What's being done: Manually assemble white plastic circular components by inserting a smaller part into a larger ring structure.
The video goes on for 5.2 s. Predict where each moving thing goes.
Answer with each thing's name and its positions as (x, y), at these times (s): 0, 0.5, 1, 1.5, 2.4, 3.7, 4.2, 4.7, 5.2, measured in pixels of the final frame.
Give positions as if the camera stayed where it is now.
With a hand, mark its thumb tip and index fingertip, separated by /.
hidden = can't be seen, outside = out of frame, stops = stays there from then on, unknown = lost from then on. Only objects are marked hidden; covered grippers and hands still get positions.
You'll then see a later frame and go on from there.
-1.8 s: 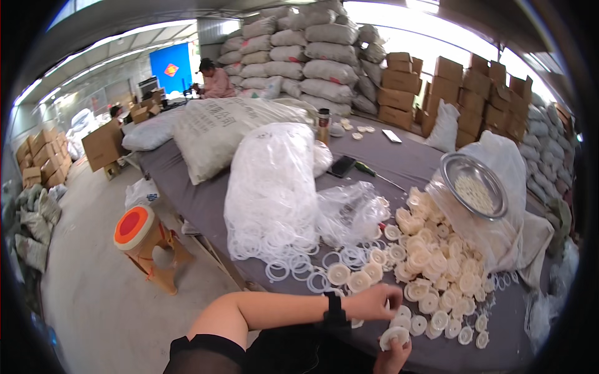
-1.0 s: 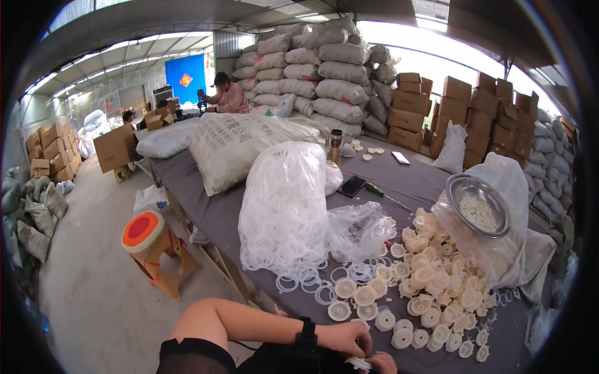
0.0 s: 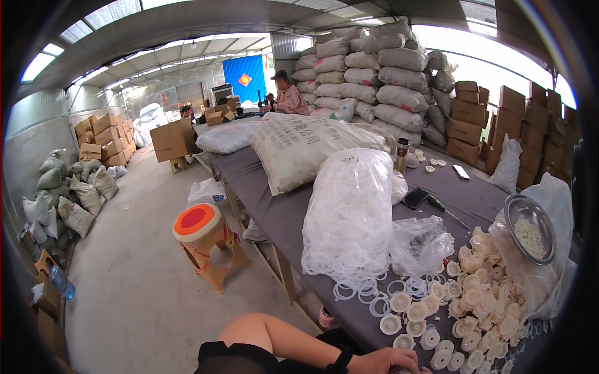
white plastic notched cap: (402, 371) outside outside outside outside (390, 372) outside (407, 371) outside
left hand: outside outside/(415, 373) outside outside/(401, 373) outside/(399, 372) (397, 368)/(397, 367) (395, 361)/(393, 363) (400, 309)/(397, 308) (386, 268)/(387, 264)
right hand: outside outside/(419, 373) outside/(413, 372) outside/(410, 373) outside/(402, 372) outside/(400, 373) outside outside/(408, 367) outside/(412, 370)

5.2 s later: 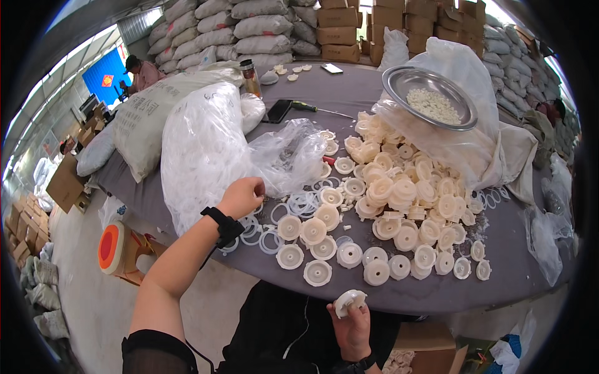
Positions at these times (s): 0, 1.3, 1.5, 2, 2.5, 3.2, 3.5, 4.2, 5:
white plastic notched cap: (349, 302) (365, 297) (368, 299) (362, 294) (345, 296) (308, 324) (306, 323) (312, 321) (317, 320)
white plastic disc insert: (347, 299) (362, 295) (365, 297) (361, 292) (349, 290) hidden hidden (317, 316) (326, 312)
left hand: (262, 198)/(261, 193) (264, 201)/(265, 198) (260, 202)/(263, 200) (259, 201)/(260, 199) (309, 239)/(307, 234) (328, 308)/(333, 304) (330, 310)/(332, 305) (310, 327)/(322, 310) (321, 320)/(325, 310)
right hand: (354, 304)/(349, 296) (367, 301)/(362, 292) (370, 302)/(365, 293) (367, 300)/(361, 290) (351, 295)/(351, 287) (336, 316)/(337, 307) (334, 316)/(336, 308) (318, 322)/(325, 313) (329, 315)/(334, 308)

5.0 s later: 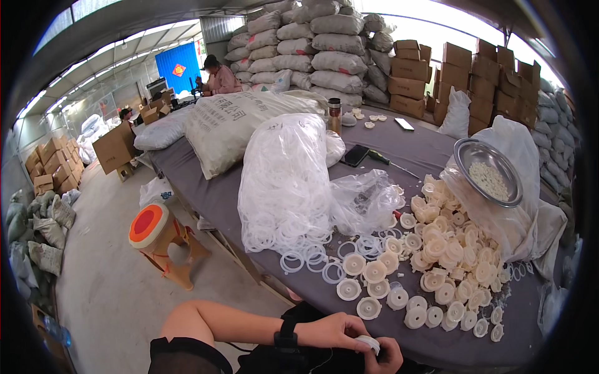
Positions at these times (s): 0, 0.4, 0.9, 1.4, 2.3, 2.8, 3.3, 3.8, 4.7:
white plastic notched cap: (368, 345) (370, 346) (367, 352) (377, 333) (402, 262) stops
white plastic disc insert: (369, 342) (371, 342) (367, 349) (379, 331) hidden hidden hidden hidden hidden
left hand: (366, 348)/(368, 341) (370, 350)/(370, 339) (354, 353)/(369, 343) (361, 333)/(376, 324) (403, 252)/(405, 250) (397, 280)/(396, 278) (410, 303)/(416, 297) (375, 331)/(381, 325) (345, 239)/(349, 236)
right hand: (368, 346)/(375, 341) (370, 346)/(379, 338) (362, 351)/(378, 346) (368, 338)/(380, 328) (373, 334)/(383, 324) (375, 335)/(383, 326) (395, 331)/(398, 322) (383, 330)/(378, 321) (386, 330)/(387, 325)

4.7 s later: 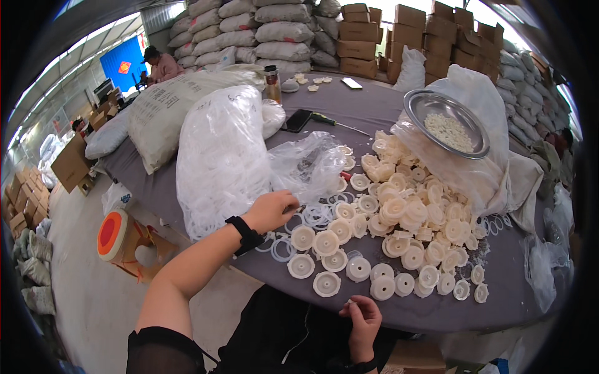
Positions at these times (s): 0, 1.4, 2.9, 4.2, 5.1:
small white plastic plug: (349, 302) hidden (362, 299) (368, 297) (366, 299)
left hand: (290, 212)/(294, 207) (303, 171)/(303, 169) (363, 249)/(364, 242) (361, 293)/(371, 289) (357, 247)/(359, 243)
right hand: (352, 304)/(353, 298) (353, 304)/(354, 298) (362, 304)/(361, 298) (371, 301)/(370, 294) (364, 305)/(368, 299)

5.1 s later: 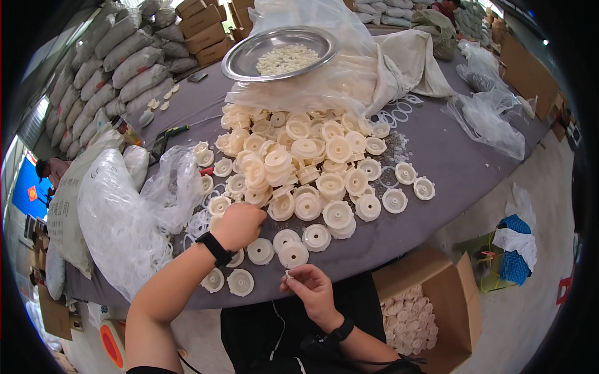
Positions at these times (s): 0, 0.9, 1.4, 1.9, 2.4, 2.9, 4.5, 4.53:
small white plastic plug: (287, 274) hidden hidden (291, 289) (278, 295) (276, 301) hidden hidden
small metal spring: (287, 272) hidden hidden (291, 287) (278, 295) hidden hidden hidden
white plastic notched cap: (282, 206) (284, 208) (285, 209) (257, 291) (265, 293) (274, 292) (307, 280) (305, 280)
left hand: (258, 227)/(258, 222) (298, 215)/(293, 201) (282, 212)/(279, 206) (257, 303)/(249, 284) (256, 301)/(252, 276) (260, 306)/(256, 284) (270, 254)/(269, 247) (272, 266)/(272, 260)
right hand: (290, 281)/(290, 273) (305, 266)/(307, 259) (310, 264)/(312, 258) (295, 294)/(295, 287) (282, 305)/(280, 296) (279, 309)/(277, 298) (302, 284)/(302, 273) (300, 284)/(302, 273)

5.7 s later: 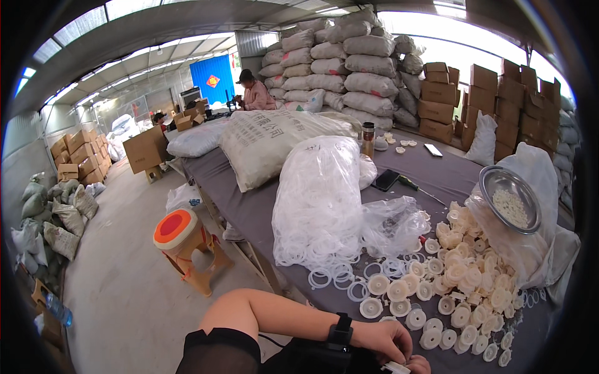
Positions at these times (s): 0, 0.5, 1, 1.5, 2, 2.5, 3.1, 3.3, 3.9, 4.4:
white plastic notched cap: (397, 368) (391, 371) (395, 367) (391, 369) (393, 367) (398, 368) (400, 356) (406, 316) hidden hidden
left hand: (401, 362)/(403, 361) (396, 362)/(396, 363) (397, 359)/(394, 362) (398, 361)/(392, 363) (396, 360)/(391, 362) (396, 368)/(397, 364) (395, 357)/(401, 347) (406, 313)/(410, 304) (424, 273)/(426, 269) (425, 272)/(425, 267)
right hand: (396, 370)/(406, 366) (394, 368)/(403, 366) (395, 367)/(404, 364) (391, 368)/(402, 364) (392, 367)/(401, 364) (393, 368)/(403, 366) (394, 357)/(402, 354) (390, 355)/(407, 345) (388, 356)/(395, 350) (391, 354)/(394, 349)

